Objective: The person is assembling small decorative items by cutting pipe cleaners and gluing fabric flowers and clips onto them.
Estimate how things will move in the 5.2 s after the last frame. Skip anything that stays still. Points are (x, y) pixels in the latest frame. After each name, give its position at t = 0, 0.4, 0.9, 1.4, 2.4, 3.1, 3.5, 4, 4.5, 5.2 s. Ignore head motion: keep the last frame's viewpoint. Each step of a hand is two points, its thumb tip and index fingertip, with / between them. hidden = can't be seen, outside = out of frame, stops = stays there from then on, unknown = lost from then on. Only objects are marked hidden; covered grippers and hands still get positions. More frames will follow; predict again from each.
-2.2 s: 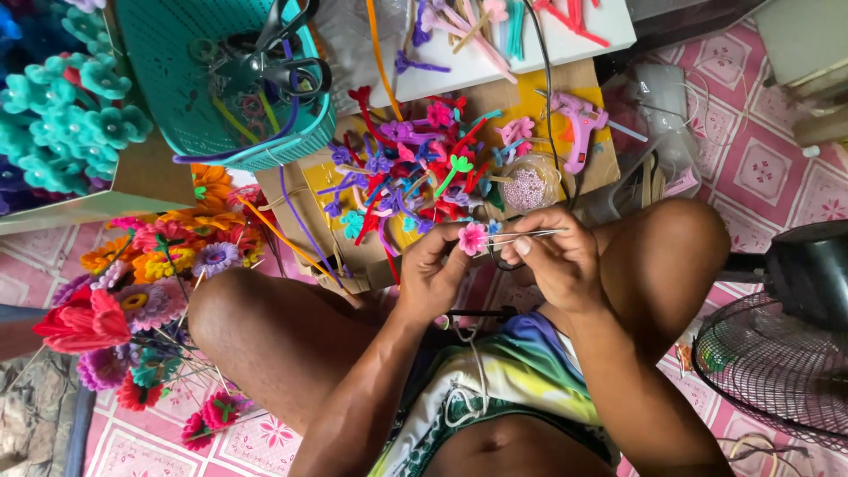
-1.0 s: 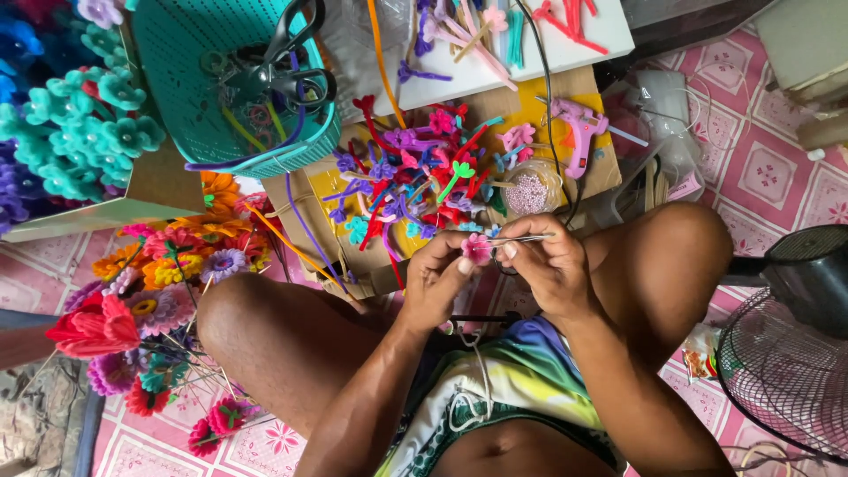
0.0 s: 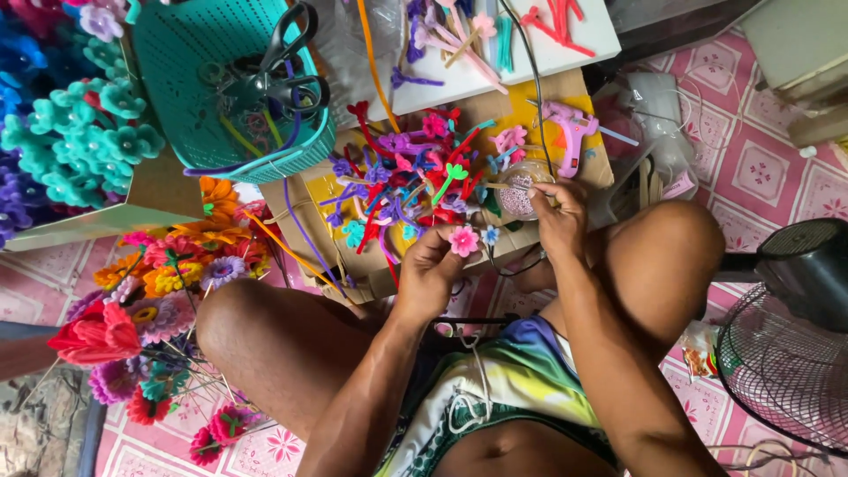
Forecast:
pink flower with dark pink center: (464, 241) (462, 231) (442, 220) (441, 221) (450, 242) (416, 142) (410, 133) stops
metal tweezers: (533, 191) (536, 194) (512, 196) stops
left hand: (466, 249)/(469, 235) (465, 244)/(468, 243) (447, 229)/(450, 230) (447, 227)/(453, 229) (461, 255)/(460, 249) (272, 235)/(271, 219) (272, 236)/(270, 220) (295, 242)/(282, 218) (425, 166)/(425, 146) (435, 110)/(441, 105)
right hand: (530, 192)/(535, 184) (533, 200)/(539, 188) (464, 266)/(463, 260) (474, 257)/(469, 265) (467, 263)/(462, 268) (468, 147)/(466, 128) (521, 181)/(516, 169) (596, 185)/(600, 161) (472, 51)/(482, 73) (493, 68)/(489, 70)

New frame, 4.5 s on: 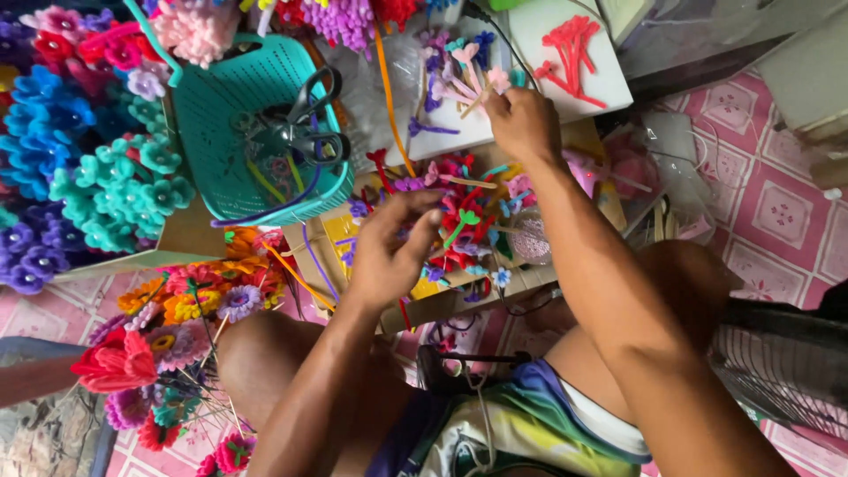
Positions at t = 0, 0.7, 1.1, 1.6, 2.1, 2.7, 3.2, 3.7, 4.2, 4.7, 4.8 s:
pink flower with dark pink center: (437, 175) (437, 175) (437, 175) (437, 175) (437, 175) (440, 206) (481, 205) (443, 162) (402, 145) (388, 144) (386, 144)
pale pink flower with tan stem: (498, 81) (513, 80) (433, 146) (409, 138) (404, 137) (394, 148) (382, 135) (419, 147) (381, 141) (370, 142) (368, 142)
pale pink flower with pink stem: (465, 53) (465, 53) (465, 53) (463, 79) (416, 115) (403, 133) (393, 118) (432, 131) (392, 123) (381, 124) (380, 124)
left hand: (443, 221)/(443, 200) (454, 159)/(461, 153) (446, 165)/(449, 176) (421, 159)/(433, 160) (421, 155)/(430, 157) (417, 156)/(425, 155) (404, 140)/(414, 150) (440, 167)/(445, 150) (407, 156)/(416, 165) (392, 152)/(407, 155) (391, 152)/(407, 158)
right hand: (493, 97)/(503, 116) (513, 117)/(510, 119) (480, 139)/(473, 139) (483, 109)/(485, 112) (444, 142)/(442, 140) (473, 220)/(471, 216) (494, 201)/(486, 198) (453, 162)/(453, 166) (478, 139)/(478, 128) (481, 139)/(483, 136) (483, 137)/(485, 134)

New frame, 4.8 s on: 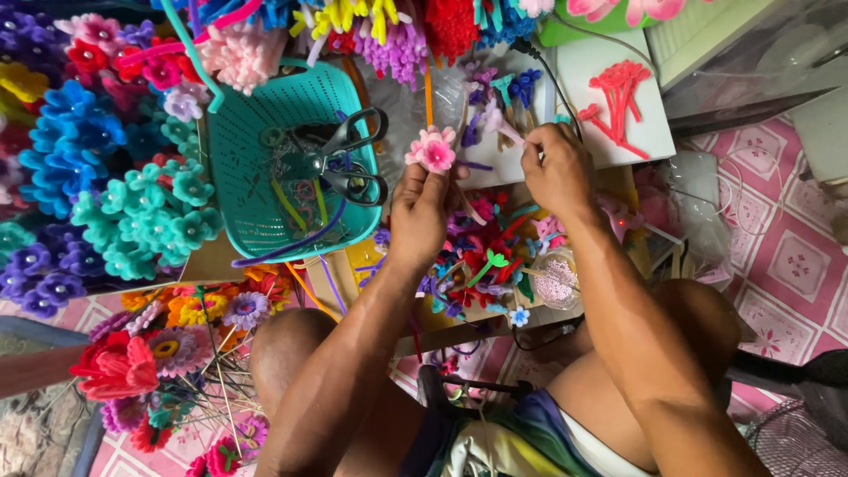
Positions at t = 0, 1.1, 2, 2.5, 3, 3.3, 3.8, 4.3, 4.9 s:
pink flower with dark pink center: (437, 155) (454, 349) (592, 137) (574, 80) stops
pale pink flower with tan stem: (419, 151) (434, 352) (571, 139) (551, 90) stops
pale pink flower with pink stem: (437, 136) (446, 333) (586, 124) (564, 71) (564, 71) (564, 71) (564, 71) (564, 71) hidden
pink flower with pink stem: hidden (557, 209) (557, 209) (557, 209) (567, 198) (565, 183) (530, 235) (470, 342) (481, 348)
long pale pink pipe-cleaner flower: (505, 127) (523, 111) stops
left hand: (438, 161)/(455, 169) (456, 353)/(469, 352) (441, 371)/(446, 340) (423, 363)/(421, 336) (432, 358)/(431, 337) (437, 354)/(435, 331) (482, 342)/(481, 324) (476, 346)/(476, 355) (490, 359)/(491, 362)
right hand: (526, 147)/(529, 144) (473, 369)/(468, 381) (597, 184)/(596, 179) (597, 154)/(592, 140) (584, 193)/(574, 185) (586, 185)/(582, 172) (575, 226)/(564, 216) (504, 357)/(496, 344) (489, 358)/(487, 357)

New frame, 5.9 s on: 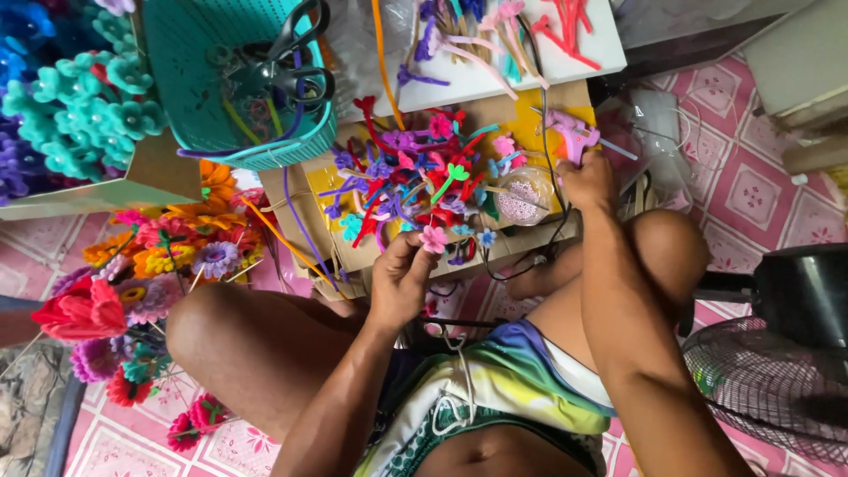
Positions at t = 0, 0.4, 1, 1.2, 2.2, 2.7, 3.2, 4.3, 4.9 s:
pink hot glue gun: (576, 136) (622, 148) (527, 294) (504, 308) (486, 324) (479, 318) (485, 311) (580, 157) (585, 162)
pink flower with pink stem: (433, 238) (419, 237) (416, 246) (418, 249) (435, 263) (435, 263) (437, 263) (432, 252) (432, 256)
left hand: (433, 247)/(438, 249) (420, 243)/(426, 244) (414, 252)/(421, 251) (416, 255)/(423, 254) (433, 269)/(438, 267) stops
right hand: (565, 166)/(568, 175) (605, 175)/(622, 170) (530, 303)/(516, 293) (511, 308)/(509, 305) (495, 319)/(508, 301) (493, 316)/(504, 296) (497, 317)/(507, 297) (566, 183)/(572, 176) (540, 219)/(533, 200)

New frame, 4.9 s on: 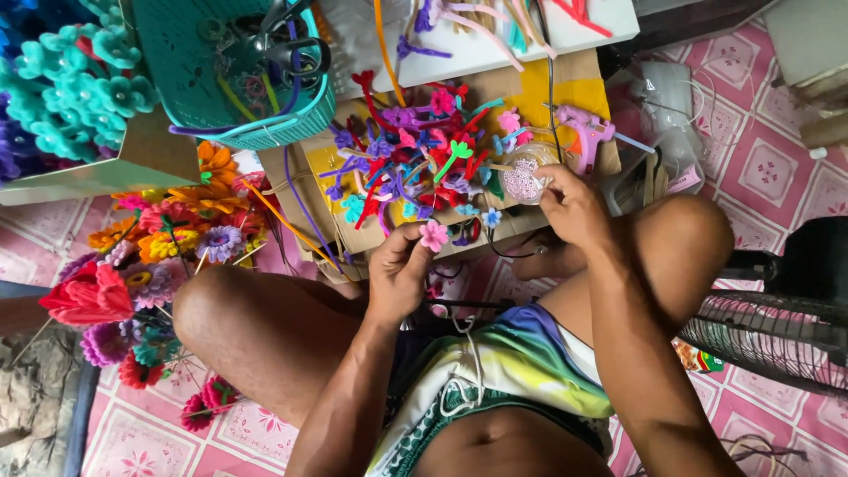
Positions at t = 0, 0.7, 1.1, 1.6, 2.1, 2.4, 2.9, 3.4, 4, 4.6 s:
metal tweezers: (533, 178) (547, 167) (542, 166) (548, 167) (496, 228) (492, 230) (488, 230) (521, 228) hidden hidden
pink flower with pink stem: (433, 236) (439, 238) (439, 237) (439, 239) (445, 239) (444, 241) (444, 244) (422, 225) (413, 224) (538, 137)
left hand: (432, 247)/(437, 241) (435, 247)/(441, 243) (435, 248)/(441, 244) (435, 249)/(442, 244) (443, 246)/(448, 243) (442, 248)/(447, 246) (444, 250)/(449, 246) (428, 232)/(429, 231) (422, 230)/(420, 233) (450, 242)/(454, 231)
right hand: (545, 197)/(536, 177) (549, 172)/(547, 161) (547, 168)/(544, 160) (555, 171)/(553, 162) (500, 232)/(496, 218) (494, 232)/(491, 218) (489, 231)/(488, 220) (519, 217)/(513, 218) (456, 258)/(454, 245) (556, 178)/(553, 176)

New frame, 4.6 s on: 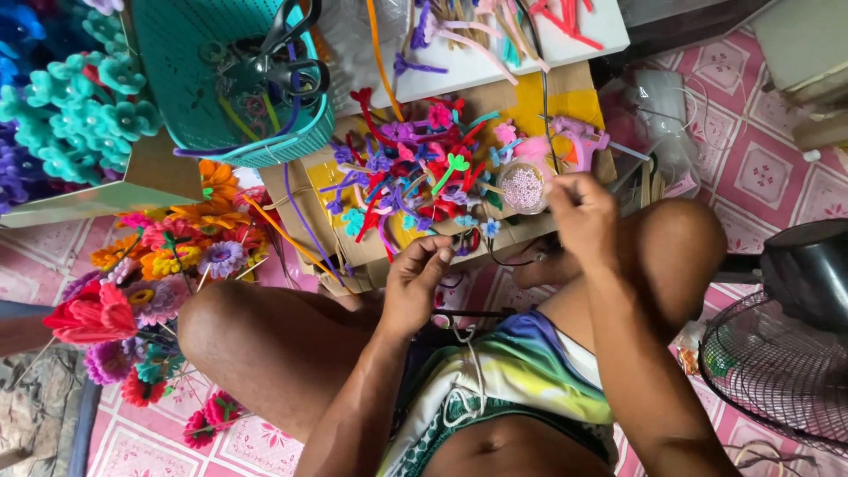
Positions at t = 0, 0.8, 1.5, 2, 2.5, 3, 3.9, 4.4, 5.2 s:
pink flower with pink stem: (533, 150) (487, 112) (409, 52) (426, 39) stops
small pink pipe-cleaner flower: (505, 133) (505, 133) hidden hidden hidden hidden (503, 132) (507, 138) (477, 234)
purple pipe-cleaner flower: (403, 65) (403, 65) (403, 65) (403, 65) (412, 65) (403, 94) hidden hidden hidden
left hand: (449, 254)/(452, 243) (444, 254)/(448, 241) (435, 250)/(439, 237) (431, 251)/(434, 238) (429, 252)/(433, 239) (430, 254)/(434, 241) (450, 256)/(452, 245) (443, 247)/(445, 234) (479, 249)/(473, 246)
right hand: (552, 189)/(548, 187) (509, 152)/(510, 148) (453, 82)/(455, 80) (476, 65)/(480, 50) (437, 76)/(431, 65) (434, 89)/(418, 68) (521, 139)/(523, 136) (520, 142)/(527, 158) (490, 238)/(493, 251)

